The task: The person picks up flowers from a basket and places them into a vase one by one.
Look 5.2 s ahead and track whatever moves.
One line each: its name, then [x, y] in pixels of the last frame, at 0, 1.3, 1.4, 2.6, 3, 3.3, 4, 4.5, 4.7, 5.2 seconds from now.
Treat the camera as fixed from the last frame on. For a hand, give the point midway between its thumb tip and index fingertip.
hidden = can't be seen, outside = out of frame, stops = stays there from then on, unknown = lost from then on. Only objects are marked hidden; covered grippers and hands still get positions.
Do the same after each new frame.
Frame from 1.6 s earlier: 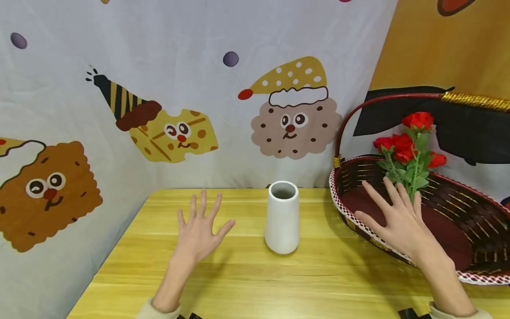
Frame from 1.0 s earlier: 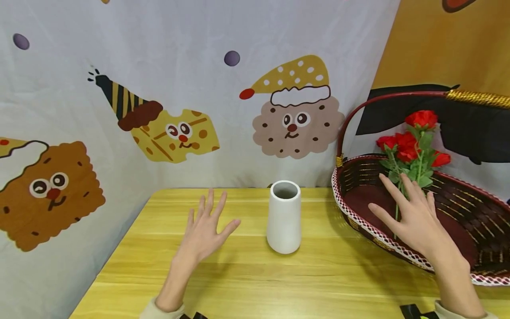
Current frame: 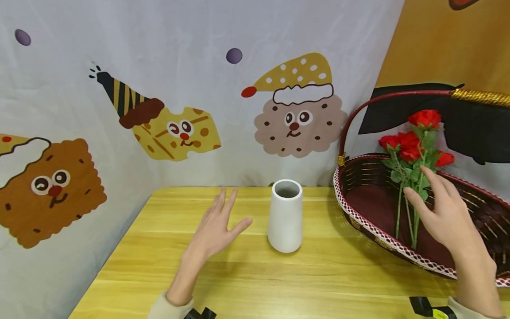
right hand: [418, 178] [438, 173] [438, 172] [427, 168] [424, 171] [419, 176] [415, 181] [412, 185] stops

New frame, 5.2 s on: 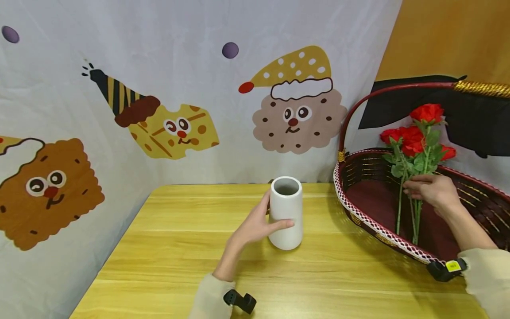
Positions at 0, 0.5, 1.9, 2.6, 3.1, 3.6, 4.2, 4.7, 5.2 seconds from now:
red rose with thin stem: [403, 168] [407, 168] [418, 158] [427, 153] [428, 151] [417, 154] [408, 157] [398, 160] [390, 163]
right hand: [413, 181] [414, 180] [417, 167] [426, 157] [429, 154] [418, 159] [405, 164] [394, 167] [384, 171]

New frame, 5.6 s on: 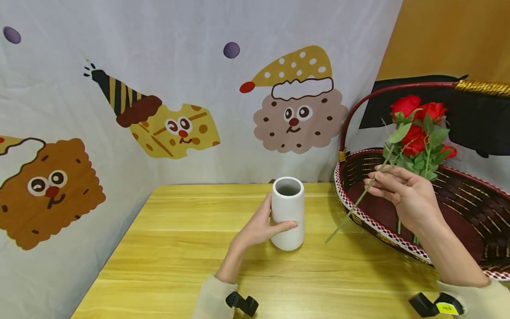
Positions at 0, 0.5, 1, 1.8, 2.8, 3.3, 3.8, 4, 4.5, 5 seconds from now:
red rose with thin stem: [384, 163] [373, 158] [366, 150] [354, 132] [355, 96] [348, 86] [332, 86] [324, 92] [307, 102] [295, 115]
right hand: [379, 173] [370, 171] [362, 163] [351, 147] [348, 117] [340, 108] [324, 112] [318, 116] [305, 128] [298, 139]

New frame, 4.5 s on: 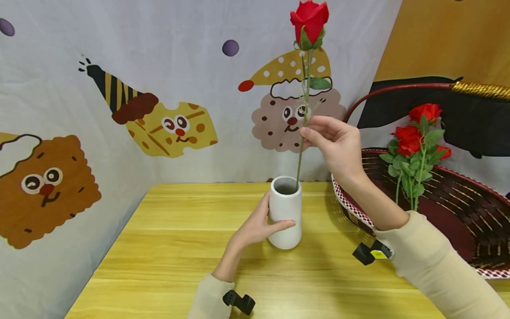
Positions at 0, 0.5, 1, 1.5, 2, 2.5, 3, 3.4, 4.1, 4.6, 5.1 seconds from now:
red rose with thin stem: [307, 101] [294, 114] [287, 124] [281, 132] [274, 142] [271, 145] [268, 154] [268, 154] [264, 159] [257, 162] [256, 163]
right hand: [305, 127] [297, 139] [293, 148] [289, 157] [285, 164] [283, 172] [279, 181] [280, 184] [281, 189] stops

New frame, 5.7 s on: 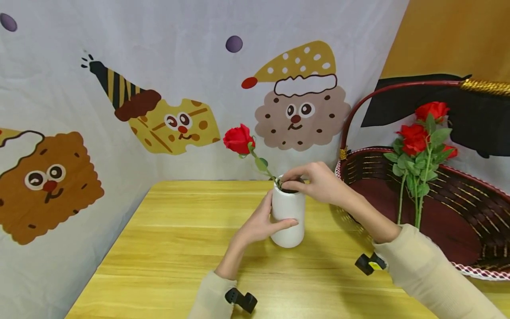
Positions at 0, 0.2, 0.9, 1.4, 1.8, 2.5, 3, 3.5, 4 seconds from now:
right hand: [284, 186] [286, 183] [298, 178] [310, 179] [319, 177] [352, 169] [375, 163] [401, 157] [438, 149]

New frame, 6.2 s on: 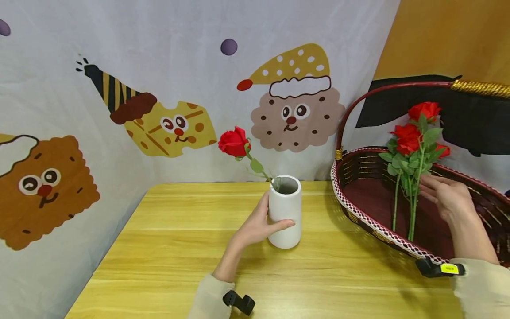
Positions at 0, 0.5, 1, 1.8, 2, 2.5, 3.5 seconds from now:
red rose with leafy stem: hidden hidden [431, 162] [437, 150] [447, 147] [457, 145] [425, 144]

